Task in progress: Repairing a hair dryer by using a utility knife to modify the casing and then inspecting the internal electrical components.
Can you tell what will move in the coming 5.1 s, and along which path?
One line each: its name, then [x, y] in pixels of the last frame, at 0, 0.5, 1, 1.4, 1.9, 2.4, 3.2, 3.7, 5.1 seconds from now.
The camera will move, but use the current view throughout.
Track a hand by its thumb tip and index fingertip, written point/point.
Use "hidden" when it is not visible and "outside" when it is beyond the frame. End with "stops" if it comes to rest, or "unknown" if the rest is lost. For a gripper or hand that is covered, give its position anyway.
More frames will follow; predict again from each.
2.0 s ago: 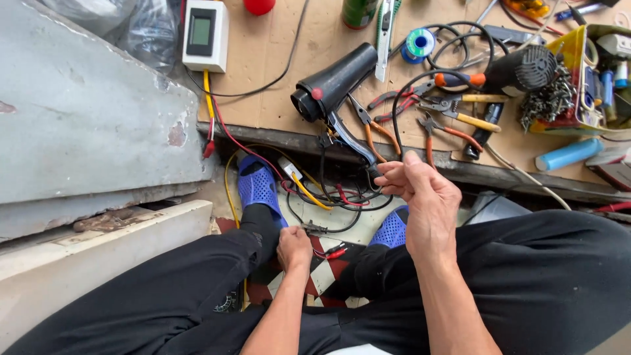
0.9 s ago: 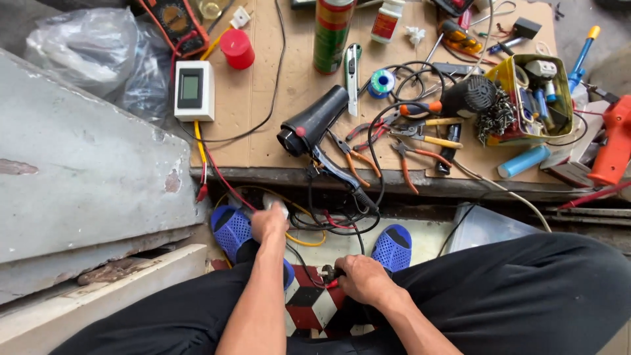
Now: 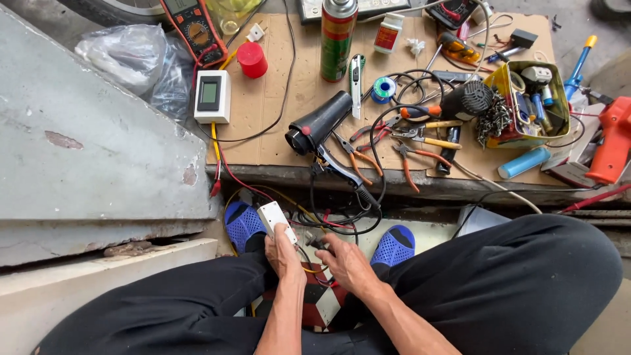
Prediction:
white power socket block: [276, 222] [267, 217] [283, 219] [291, 218] [285, 218] [293, 219] [302, 223] [300, 217] [302, 215]
black power plug with cord: [317, 242] [319, 232] [314, 225] [312, 223] [307, 229] stops
left hand: [279, 227]/[287, 231] [280, 224]/[269, 223] [257, 204]/[283, 206] [291, 200]/[284, 208] [277, 200]/[277, 198] [271, 201]/[289, 193] [286, 208]/[305, 197] [284, 201]/[300, 192] [288, 206]/[310, 198]
right hand: [321, 254]/[324, 244] [322, 242]/[325, 231] [318, 234]/[318, 226] [318, 232]/[313, 226] [314, 235]/[311, 225] [315, 232]/[314, 224] [321, 240]/[321, 243] [317, 234]/[317, 231] [318, 234]/[316, 230]

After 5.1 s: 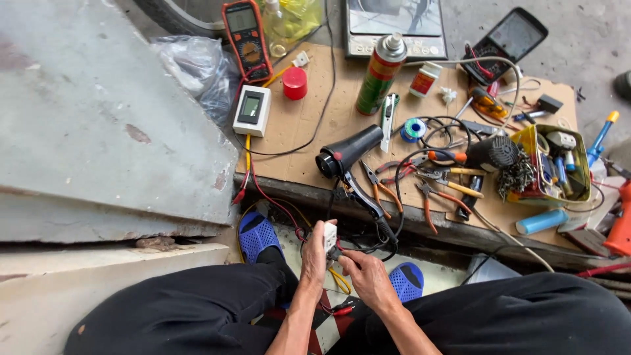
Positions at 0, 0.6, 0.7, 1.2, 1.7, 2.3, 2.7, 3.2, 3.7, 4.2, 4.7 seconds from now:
white power socket block: [329, 238] [332, 237] [331, 237] [321, 247] [325, 245] [334, 245] [311, 238] [327, 241] [331, 241] [336, 239] [327, 236]
black power plug with cord: [334, 253] [336, 254] [334, 254] [334, 258] [339, 256] [342, 260] [349, 253] [343, 243] [342, 245] [343, 246] [332, 247]
left hand: [318, 226]/[338, 221] [320, 226]/[340, 227] [319, 225]/[339, 226] [295, 227]/[328, 239] [302, 224]/[330, 236] [318, 223]/[336, 239] [289, 215]/[315, 220] [312, 213]/[336, 230] [326, 216]/[338, 230] [328, 220]/[339, 234] [307, 215]/[336, 237]
right hand: [342, 259]/[339, 254] [342, 259]/[339, 263] [341, 259]/[339, 260] [337, 268]/[339, 264] [342, 266]/[347, 264] [345, 269]/[350, 270] [350, 262]/[354, 259] [346, 251]/[344, 246] [346, 252]/[344, 258] [345, 250]/[349, 271] [333, 254]/[336, 262]

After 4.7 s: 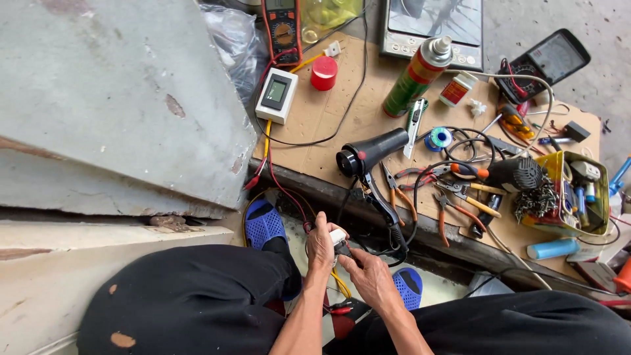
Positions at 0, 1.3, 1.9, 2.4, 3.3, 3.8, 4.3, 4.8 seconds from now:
white power socket block: [337, 238] [325, 241] [332, 237] [337, 240] [337, 243] [337, 242] [333, 242] [320, 241]
black power plug with cord: [342, 250] [337, 256] [337, 255] [338, 258] [339, 259] [339, 259] [339, 261] [344, 301]
left hand: [320, 214]/[346, 240] [306, 207]/[335, 224] [317, 208]/[343, 228] [327, 212]/[346, 236] [320, 215]/[343, 236] [318, 214]/[342, 236] [300, 215]/[330, 231] [288, 216]/[298, 215]
right hand: [343, 258]/[344, 266] [336, 263]/[339, 273] [336, 262]/[342, 280] [337, 265]/[348, 286] [342, 266]/[351, 287] [341, 265]/[349, 287] [345, 270]/[351, 287] [371, 252]/[379, 243]

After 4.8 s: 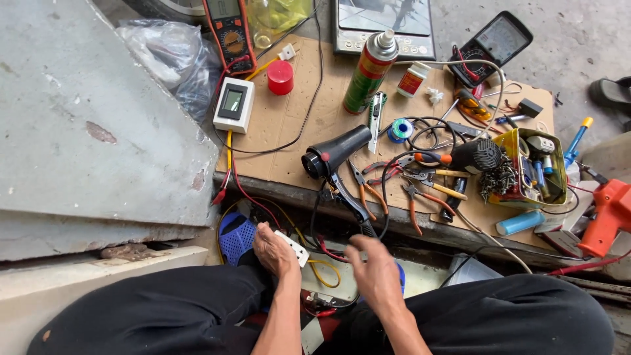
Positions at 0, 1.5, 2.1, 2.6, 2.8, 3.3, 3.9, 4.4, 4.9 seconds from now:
black hair dryer: [335, 156] [330, 158] [334, 163] [322, 169] [320, 169] [320, 167] [318, 169] [325, 168] [327, 167]
white power socket block: [293, 249] [315, 265] stops
left hand: [261, 226]/[272, 224] [288, 212]/[296, 205] [318, 226]/[320, 212] [314, 224]/[320, 220] [306, 224]/[316, 224] [304, 223]/[316, 230] [305, 224]/[317, 231] [323, 225]/[329, 226] [325, 220]/[325, 210]
right hand: [347, 253]/[354, 242] [368, 217]/[350, 215] [374, 240]/[348, 225] [366, 242]/[341, 228] [365, 241]/[339, 228] [363, 242]/[338, 228] [362, 243]/[337, 230] [367, 239]/[345, 239] [369, 235]/[343, 255]

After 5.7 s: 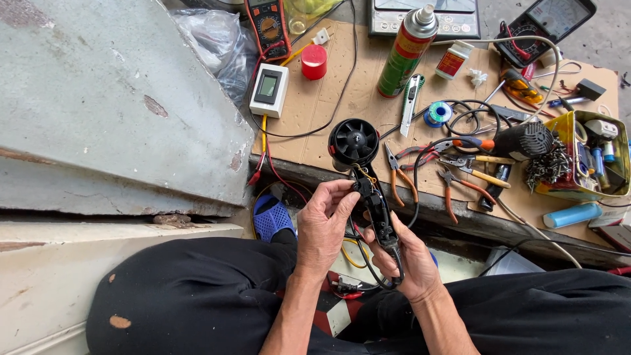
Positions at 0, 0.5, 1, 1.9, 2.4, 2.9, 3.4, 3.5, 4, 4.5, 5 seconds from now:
black hair dryer: [355, 151] [352, 153] [350, 162] [352, 169] [357, 167] [359, 165] [361, 166] [363, 165] [360, 164] [367, 159] [366, 156]
left hand: [356, 200]/[353, 186] [359, 203]/[354, 189] [353, 206]/[352, 192] [354, 207]/[354, 192] [363, 210]/[358, 195] [371, 213]/[358, 195] [358, 204]/[353, 194] [358, 206]/[354, 197] [351, 204]/[356, 206] [363, 202]/[363, 199] [377, 212]/[375, 193]
right hand: [398, 217]/[373, 221] [401, 217]/[378, 221] [407, 220]/[384, 233] [408, 220]/[391, 243] [411, 219]/[397, 241] [409, 221]/[391, 232] [407, 222]/[389, 227] [407, 222]/[390, 225] [408, 222]/[392, 230] [412, 223]/[394, 214] [414, 219]/[395, 228]

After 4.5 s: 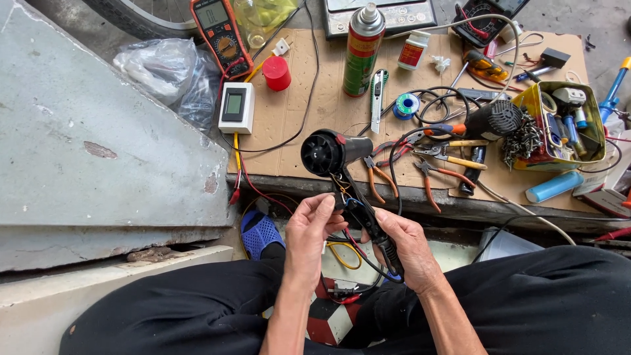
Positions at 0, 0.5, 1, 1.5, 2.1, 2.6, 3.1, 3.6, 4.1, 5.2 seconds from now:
left hand: [331, 200]/[333, 197] [344, 208]/[340, 190] [341, 208]/[340, 194] [338, 207]/[339, 196] [336, 205]/[338, 191] [339, 199]/[341, 189] [346, 203]/[342, 188] [340, 204]/[342, 192] [340, 203]/[338, 194] [338, 207]/[332, 197]
right hand: [384, 214]/[367, 207] [385, 209]/[368, 221] [385, 211]/[366, 214] [381, 214]/[365, 217] [380, 214]/[363, 216] [383, 205]/[367, 217] [383, 210]/[368, 201] [381, 213]/[368, 201] [375, 215]/[367, 202] [372, 213]/[362, 202]

